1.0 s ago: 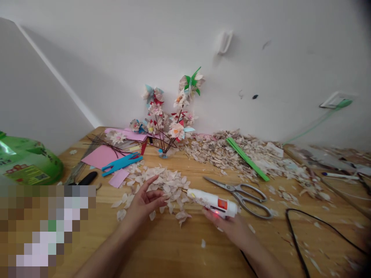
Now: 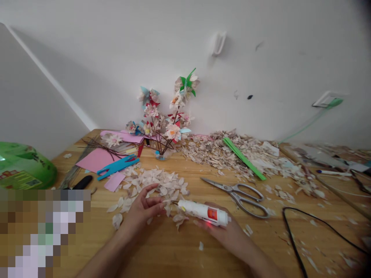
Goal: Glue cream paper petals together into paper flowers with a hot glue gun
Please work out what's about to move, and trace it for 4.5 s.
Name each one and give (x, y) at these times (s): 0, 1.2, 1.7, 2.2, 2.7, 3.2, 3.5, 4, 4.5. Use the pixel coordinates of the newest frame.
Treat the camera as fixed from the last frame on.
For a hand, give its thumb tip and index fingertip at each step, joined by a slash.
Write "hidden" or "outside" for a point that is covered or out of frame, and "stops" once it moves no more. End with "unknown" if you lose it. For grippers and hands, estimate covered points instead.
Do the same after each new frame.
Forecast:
white hot glue gun: (204, 212) (204, 214) (203, 215) (204, 214) (204, 212) (224, 187) (221, 189) stops
cream paper flower with pink center: (179, 219) (179, 219) (179, 219) (179, 219) (179, 219) (179, 219) (179, 219) (179, 219) (192, 217)
right hand: (195, 220)/(199, 221) (194, 222)/(204, 226) (194, 223)/(203, 227) (194, 221)/(207, 226) (194, 218)/(204, 224) (216, 192)/(214, 187) (217, 194)/(220, 182) (190, 222)/(182, 203) (190, 215)/(195, 198)

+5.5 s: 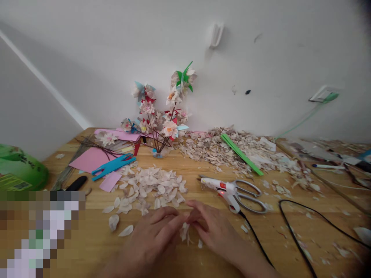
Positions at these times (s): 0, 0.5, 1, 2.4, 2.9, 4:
left hand: (172, 230)/(189, 214) (171, 232)/(195, 219) (172, 233)/(193, 220) (172, 235)/(178, 201) (174, 237)/(175, 197) (164, 244)/(178, 204)

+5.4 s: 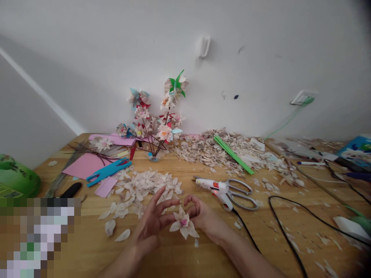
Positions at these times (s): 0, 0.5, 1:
left hand: (164, 240)/(164, 188) (159, 241)/(165, 189) (145, 213)/(155, 184)

